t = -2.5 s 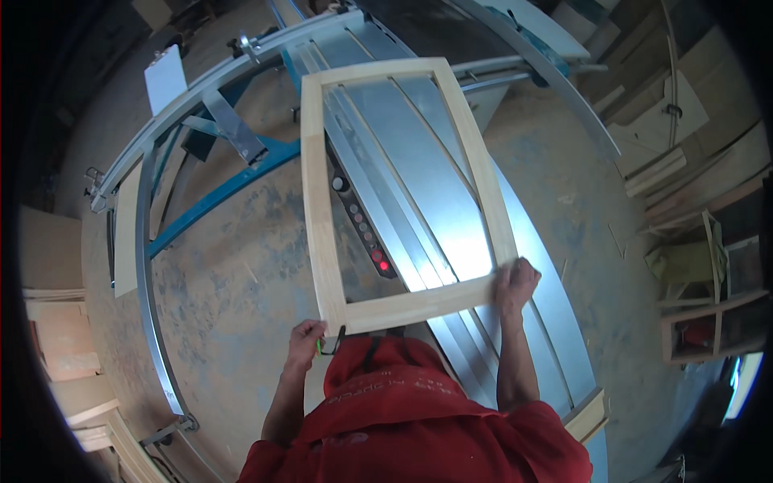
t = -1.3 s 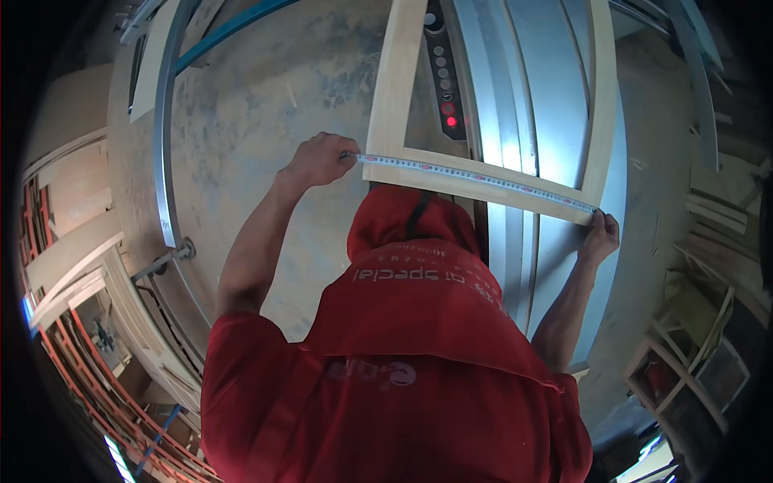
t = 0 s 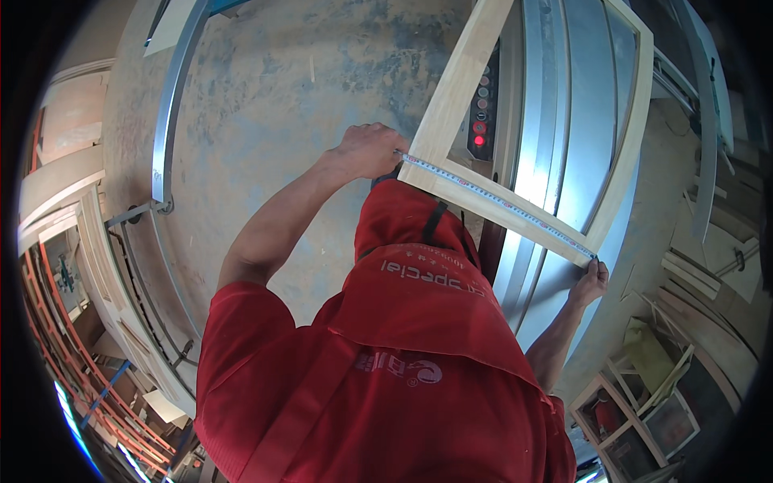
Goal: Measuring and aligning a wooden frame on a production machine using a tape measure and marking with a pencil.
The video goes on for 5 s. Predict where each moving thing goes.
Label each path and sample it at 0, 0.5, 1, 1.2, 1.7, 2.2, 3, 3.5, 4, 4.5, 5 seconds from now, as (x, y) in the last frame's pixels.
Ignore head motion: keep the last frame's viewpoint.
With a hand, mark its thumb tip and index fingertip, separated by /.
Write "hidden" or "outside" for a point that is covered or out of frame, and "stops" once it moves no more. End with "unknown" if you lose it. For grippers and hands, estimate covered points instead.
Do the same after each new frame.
rectangular wooden frame: (550, 115) (587, 107) (591, 113) (527, 101) (535, 90) (542, 79) (590, 45) (584, 44) (560, 25) (548, 26) (550, 4)
tape measure: (384, 161) (412, 154) (414, 146) (375, 141) (374, 146) (385, 129) outside outside outside outside outside
left hand: (392, 156)/(397, 157) (429, 156)/(421, 157) (438, 145)/(432, 140) (403, 136)/(400, 133) (402, 142)/(398, 140) (411, 125)/(406, 125) outside outside outside outside outside
right hand: (596, 260)/(595, 259) (582, 240)/(591, 247) (581, 226)/(594, 235) (546, 210)/(562, 221) unknown

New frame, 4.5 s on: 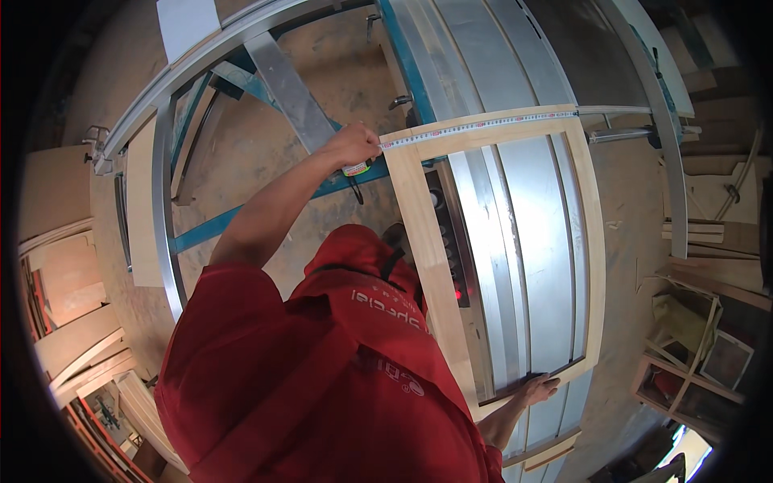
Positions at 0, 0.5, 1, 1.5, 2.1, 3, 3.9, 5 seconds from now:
rectangular wooden frame: (507, 256) (507, 255) (508, 257) (506, 255) (506, 291) (320, 294) (149, 192) (175, 194)
tape measure: (355, 167) (353, 167) (354, 171) (352, 171) (393, 317) (267, 387) (158, 270) (164, 290)
left hand: (377, 154)/(375, 154) (375, 152)/(369, 156) (375, 157)/(373, 156) (374, 158)/(370, 156) (417, 305)/(413, 300) (262, 373)/(272, 368) (149, 253)/(157, 254) (150, 285)/(158, 280)
right hand: (557, 384)/(554, 387) (561, 384)/(562, 378) (560, 387)/(560, 381) (562, 393)/(566, 402) (536, 396)/(533, 408) (482, 398)/(495, 396) (206, 148)/(227, 136) (204, 165)/(227, 146)

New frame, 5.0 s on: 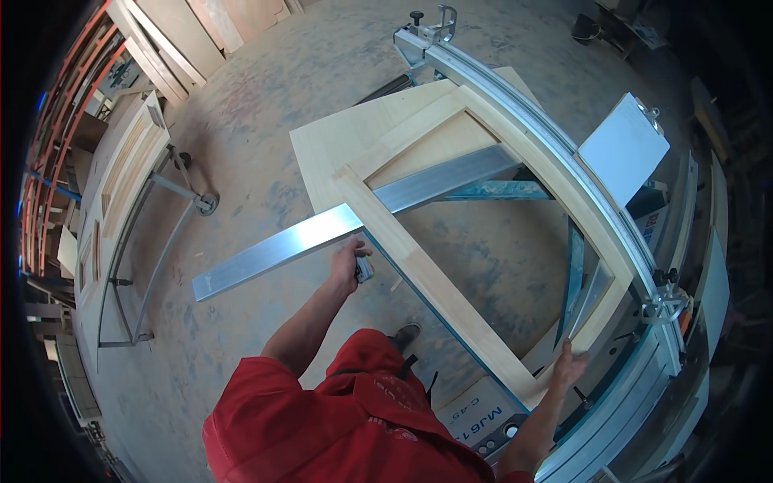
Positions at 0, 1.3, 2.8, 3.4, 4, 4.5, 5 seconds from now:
rectangular wooden frame: (489, 235) (481, 230) (483, 238) (496, 222) (489, 258) (497, 241) (552, 241)
tape measure: (362, 268) (329, 222) (344, 302) (355, 272) (409, 315) (416, 285) (436, 281)
pale plywood board: (393, 145) (407, 154) (439, 135) stops
left hand: (354, 236)/(366, 245) (335, 197)/(338, 206) (352, 265)/(359, 282) (343, 237)/(358, 249) (418, 276)/(419, 293) (429, 245)/(431, 262) (456, 243)/(452, 253)
right hand: (570, 341)/(582, 350) (562, 341)/(578, 350) (564, 334)/(579, 346) (576, 321)/(585, 332) (565, 350)/(574, 358) (569, 335)/(581, 345) (585, 325)/(599, 333)

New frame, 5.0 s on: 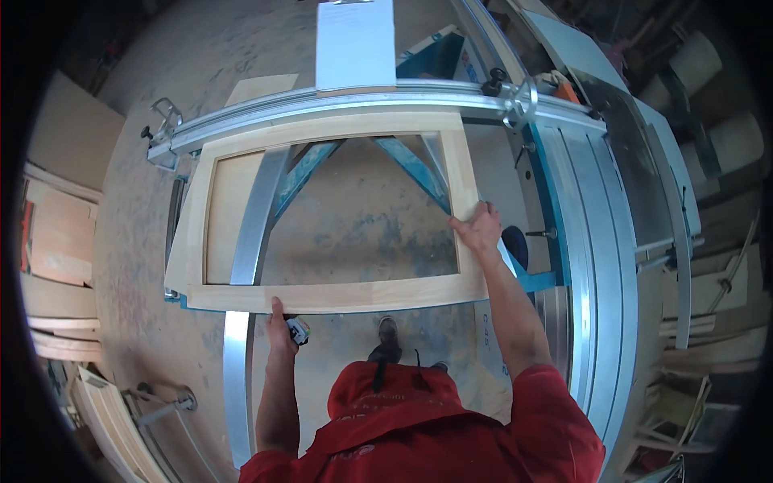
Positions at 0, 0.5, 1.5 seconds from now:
rectangular wooden frame: (332, 209) (378, 230) (393, 214)
tape measure: (297, 330) (310, 334) (329, 338)
left hand: (275, 295)/(289, 299) (294, 302)/(308, 303) (306, 305)/(323, 309)
right hand: (451, 221)/(477, 207) (509, 239)/(517, 237) (512, 276)/(515, 274)

